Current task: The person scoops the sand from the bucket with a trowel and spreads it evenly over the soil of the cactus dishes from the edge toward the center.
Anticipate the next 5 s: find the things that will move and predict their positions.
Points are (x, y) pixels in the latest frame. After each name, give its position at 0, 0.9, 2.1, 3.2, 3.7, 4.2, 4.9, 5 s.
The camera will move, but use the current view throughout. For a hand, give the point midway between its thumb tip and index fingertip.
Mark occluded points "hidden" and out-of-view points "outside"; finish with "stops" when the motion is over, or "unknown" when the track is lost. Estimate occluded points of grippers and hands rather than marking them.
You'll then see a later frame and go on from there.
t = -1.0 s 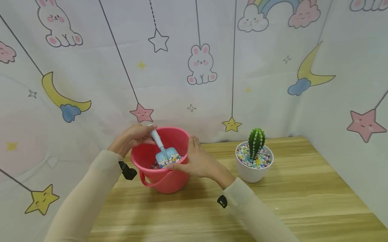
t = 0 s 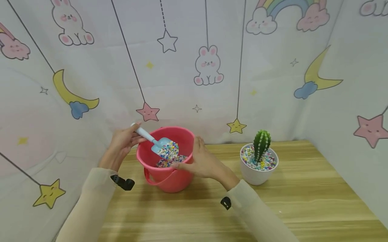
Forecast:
light blue plastic trowel: (155, 142) (152, 142) (162, 141) (195, 138) (214, 138) (222, 137) (227, 135) (227, 135)
left hand: (138, 126) (129, 128) (138, 125) (172, 122) (191, 122) (200, 120) (206, 119) (207, 119)
right hand: (179, 148) (181, 148) (235, 151) (273, 152) (272, 154) (267, 155) (262, 157) (261, 158)

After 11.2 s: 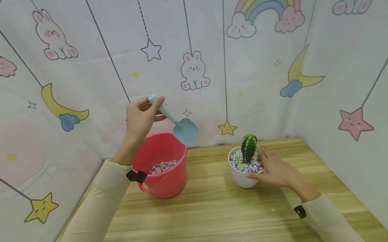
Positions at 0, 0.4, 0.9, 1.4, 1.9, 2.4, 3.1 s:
light blue plastic trowel: (177, 123) (161, 125) (161, 132) (158, 142) (157, 149) stops
left hand: (162, 99) (152, 103) (154, 110) (154, 121) (153, 134) (153, 137) (144, 127)

